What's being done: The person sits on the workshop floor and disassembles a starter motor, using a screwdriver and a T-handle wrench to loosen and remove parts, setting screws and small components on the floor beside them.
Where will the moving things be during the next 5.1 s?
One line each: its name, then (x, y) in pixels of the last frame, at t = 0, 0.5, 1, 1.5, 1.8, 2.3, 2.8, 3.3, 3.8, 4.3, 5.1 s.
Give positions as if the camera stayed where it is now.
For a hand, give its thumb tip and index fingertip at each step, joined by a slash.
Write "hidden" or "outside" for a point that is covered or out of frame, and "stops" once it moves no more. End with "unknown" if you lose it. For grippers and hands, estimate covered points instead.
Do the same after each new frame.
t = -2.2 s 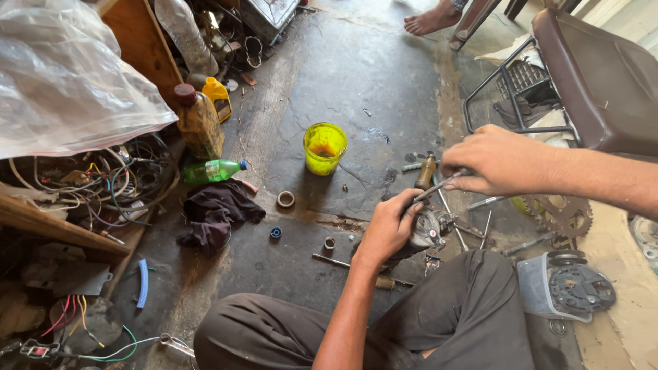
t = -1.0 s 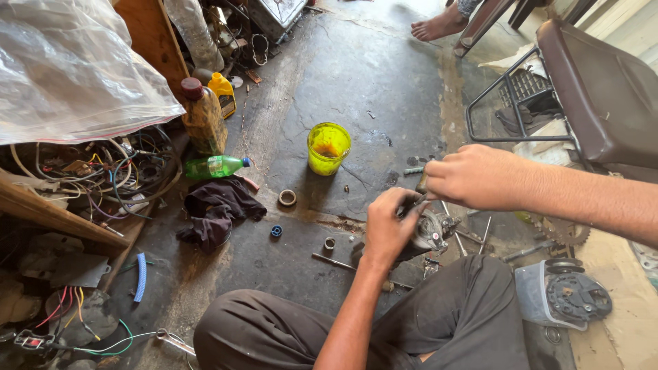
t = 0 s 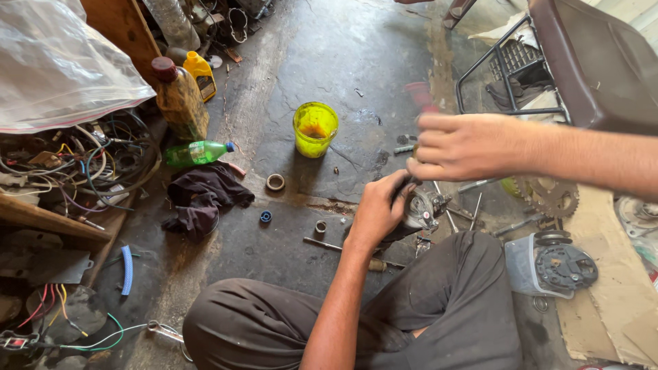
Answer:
red-handled ratchet wrench with extension: (432, 139) (430, 138) (424, 161) (457, 167) (413, 146) (413, 130) (406, 142) (436, 164) (425, 159) (438, 155) (449, 151)
left hand: (413, 185)/(410, 172) (410, 187)/(409, 174) (407, 189)/(411, 172) (408, 185)/(409, 173) (406, 187)/(411, 171) (398, 193)/(402, 181) (409, 187)/(415, 172) (408, 191)/(412, 176) (406, 193)/(408, 179) (414, 193)/(409, 172) (406, 191)/(406, 176)
right hand: (438, 163)/(412, 158) (434, 162)/(402, 159) (423, 166)/(408, 151) (415, 177)/(410, 150) (425, 175)/(421, 168) (420, 175)/(415, 163) (427, 182)/(427, 168) (426, 182)/(427, 169) (414, 174)/(401, 150) (427, 182)/(404, 167) (441, 177)/(430, 164)

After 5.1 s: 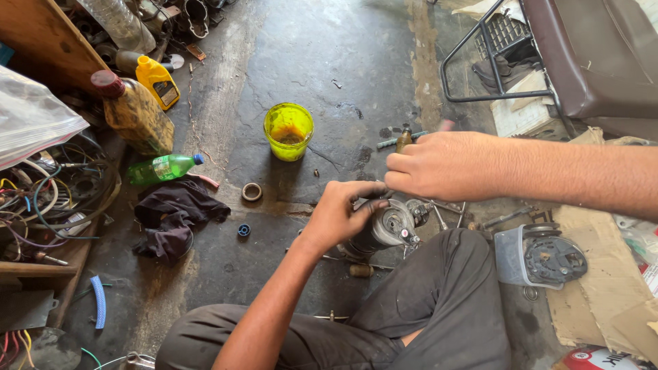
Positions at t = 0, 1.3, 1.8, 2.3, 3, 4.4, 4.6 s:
metal starter motor: (387, 226) (386, 228) (388, 223) (390, 221) (400, 225) stops
red-handled ratchet wrench with extension: (427, 164) (427, 171) (463, 157) (501, 232) (472, 228) (461, 224) (457, 221)
left hand: (383, 206)/(383, 189) (384, 209)/(384, 190) (396, 242)/(398, 199) (406, 247)/(408, 206) (422, 252)/(422, 232) (413, 256)/(415, 229) (415, 255)/(415, 228)
right hand: (419, 193)/(407, 179) (428, 192)/(400, 183) (437, 171)/(438, 147) (496, 247)/(486, 226) (471, 244)/(447, 225) (474, 240)/(452, 225) (477, 239)/(448, 222)

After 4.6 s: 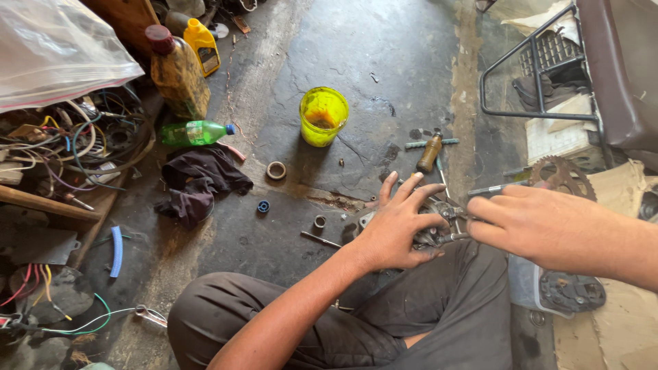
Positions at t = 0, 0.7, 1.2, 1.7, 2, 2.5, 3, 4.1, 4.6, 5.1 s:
right hand: (507, 250)/(478, 228) (507, 246)/(478, 226) (507, 246)/(495, 232) (497, 248)/(481, 227) (502, 245)/(489, 231) (504, 240)/(485, 226) (505, 243)/(490, 231) (508, 247)/(483, 230) (498, 247)/(486, 233) (485, 248)/(475, 229)

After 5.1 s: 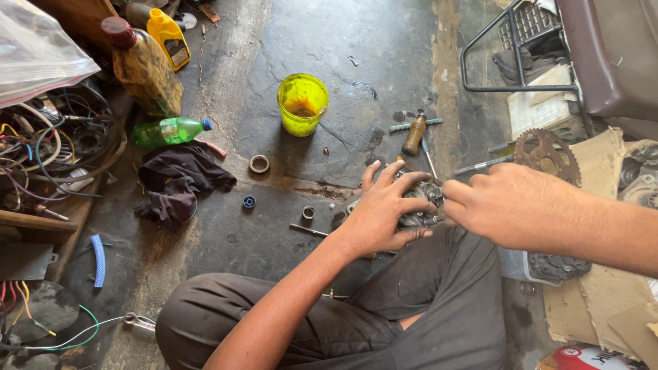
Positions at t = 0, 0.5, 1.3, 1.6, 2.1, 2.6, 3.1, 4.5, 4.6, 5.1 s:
red-handled ratchet wrench with extension: (468, 209) (467, 208) (481, 175) (478, 197) (475, 204) (482, 206) (489, 212) (475, 209) (476, 206) (483, 180)
left hand: (427, 238)/(431, 211) (428, 237)/(431, 212) (419, 217)/(419, 194) (417, 218)/(419, 189) (438, 231)/(443, 215) (432, 235)/(440, 215) (416, 210)/(421, 192) (432, 232)/(437, 214) (433, 233)/(439, 213) (411, 214)/(418, 191)
right hand: (472, 225)/(461, 207) (484, 226)/(462, 210) (483, 226)/(450, 210) (450, 219)/(433, 182) (461, 235)/(460, 206) (478, 236)/(491, 225) (464, 234)/(474, 210) (462, 230)/(459, 208) (469, 230)/(465, 205) (482, 212)/(468, 206)

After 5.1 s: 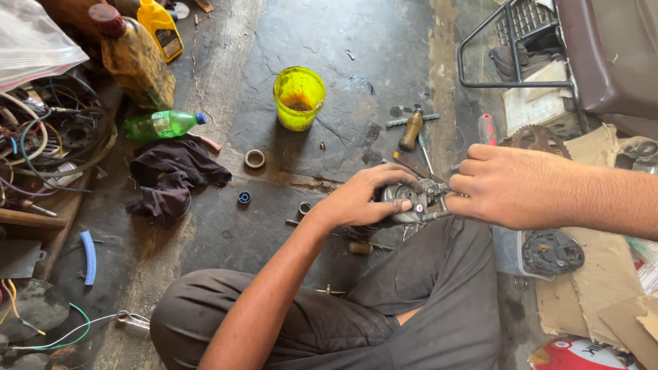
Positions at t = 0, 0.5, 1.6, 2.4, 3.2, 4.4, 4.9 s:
red-handled ratchet wrench with extension: (481, 177) (484, 177) (479, 171) (482, 205) (474, 188) (450, 158) (455, 154)
left hand: (408, 210)/(416, 187) (409, 208)/(415, 191) (415, 236)/(417, 187) (415, 240)/(414, 187) (416, 239)/(403, 166) (411, 232)/(398, 171) (411, 232)/(400, 171)
right hand: (480, 208)/(466, 202) (480, 210)/(471, 204) (479, 227)/(481, 212) (461, 227)/(472, 209) (452, 215)/(465, 186) (420, 184)/(440, 167) (430, 188)/(443, 167)

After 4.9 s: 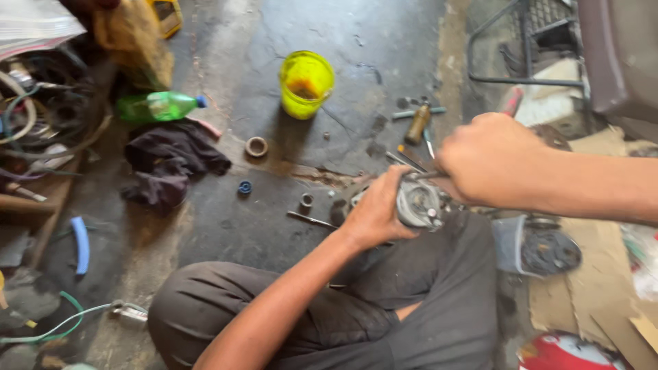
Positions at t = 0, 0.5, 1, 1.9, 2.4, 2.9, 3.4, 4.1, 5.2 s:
metal starter motor: (413, 203) (411, 197) (406, 202) (403, 194) (403, 192) (404, 193) stops
red-handled ratchet wrench with extension: (473, 154) (481, 124) (467, 113) (487, 187) (508, 202) (501, 197) (497, 192) (501, 167) (512, 165)
left hand: (419, 230)/(412, 168) (404, 225)/(406, 161) (416, 261)/(367, 183) (399, 218)/(378, 205) (396, 219)/(377, 176) (401, 221)/(378, 183) (409, 225)/(382, 195) (405, 224)/(386, 186) (403, 223)/(381, 186)
right hand: (444, 188)/(459, 167) (457, 167)/(457, 153) (477, 159)/(466, 152) (478, 203)/(482, 183) (471, 209)/(481, 187) (475, 172)/(506, 197) (479, 174)/(505, 194) (484, 217)/(500, 196) (478, 163)/(524, 163)

